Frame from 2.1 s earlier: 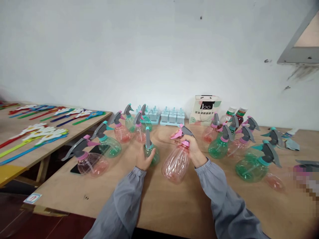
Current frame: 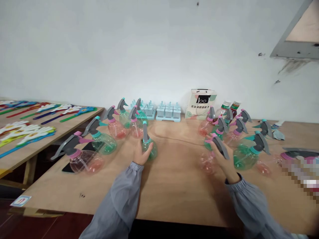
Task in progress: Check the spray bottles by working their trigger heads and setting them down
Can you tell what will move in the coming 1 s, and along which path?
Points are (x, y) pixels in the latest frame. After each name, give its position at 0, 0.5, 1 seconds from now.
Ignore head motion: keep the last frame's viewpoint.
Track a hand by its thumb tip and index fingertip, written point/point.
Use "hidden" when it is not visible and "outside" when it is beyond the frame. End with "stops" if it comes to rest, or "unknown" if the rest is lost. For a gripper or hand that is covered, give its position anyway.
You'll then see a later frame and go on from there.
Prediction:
pink spray bottle: (210, 157) (224, 154) (226, 152)
green spray bottle: (149, 145) (149, 145) (159, 145)
left hand: (152, 142)/(147, 137) (152, 142)/(147, 136) (160, 150)/(156, 137)
right hand: (209, 141)/(208, 136) (225, 140)/(242, 133) unknown

